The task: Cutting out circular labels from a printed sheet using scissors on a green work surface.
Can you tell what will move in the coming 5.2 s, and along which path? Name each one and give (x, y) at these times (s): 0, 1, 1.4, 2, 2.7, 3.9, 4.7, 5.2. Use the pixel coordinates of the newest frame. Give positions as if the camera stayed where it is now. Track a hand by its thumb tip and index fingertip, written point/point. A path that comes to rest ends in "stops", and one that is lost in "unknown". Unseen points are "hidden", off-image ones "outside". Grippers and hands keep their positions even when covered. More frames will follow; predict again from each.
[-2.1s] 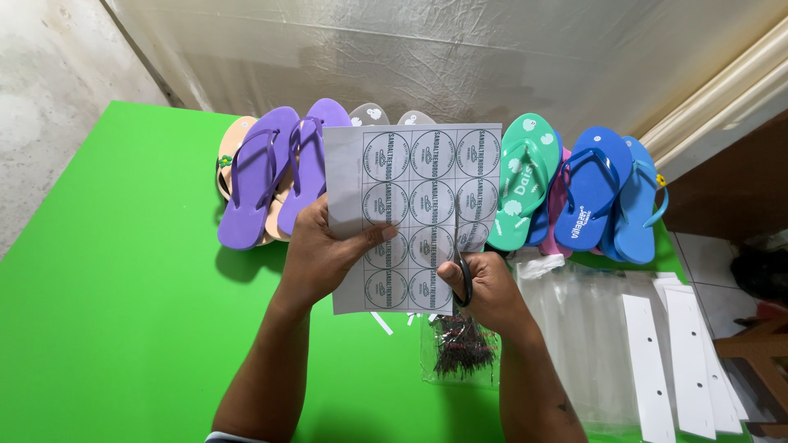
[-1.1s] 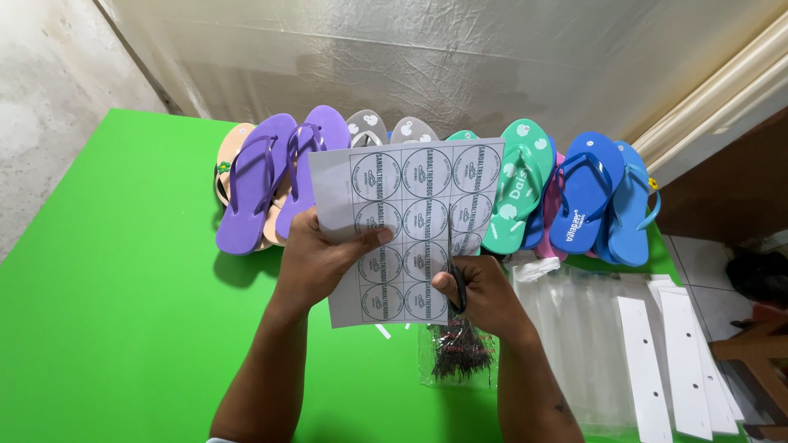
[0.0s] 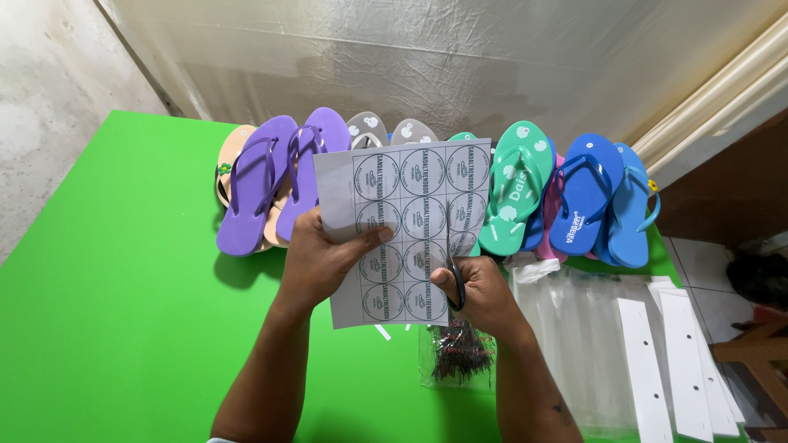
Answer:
printed sheet of circular labels: (404, 234) (409, 242) (408, 242) (409, 242) (411, 246) (412, 246) (417, 252) (418, 253)
black-handled scissors: (451, 262) (455, 261) (455, 259) (454, 257) (456, 258) (457, 254) (463, 252) (464, 252)
left hand: (390, 229)/(378, 225) (396, 237)/(384, 230) (397, 236)/(386, 230) (399, 235)/(387, 229) (398, 244)/(389, 236) (400, 244)/(392, 235) (404, 252)/(397, 241) (403, 250)/(397, 239)

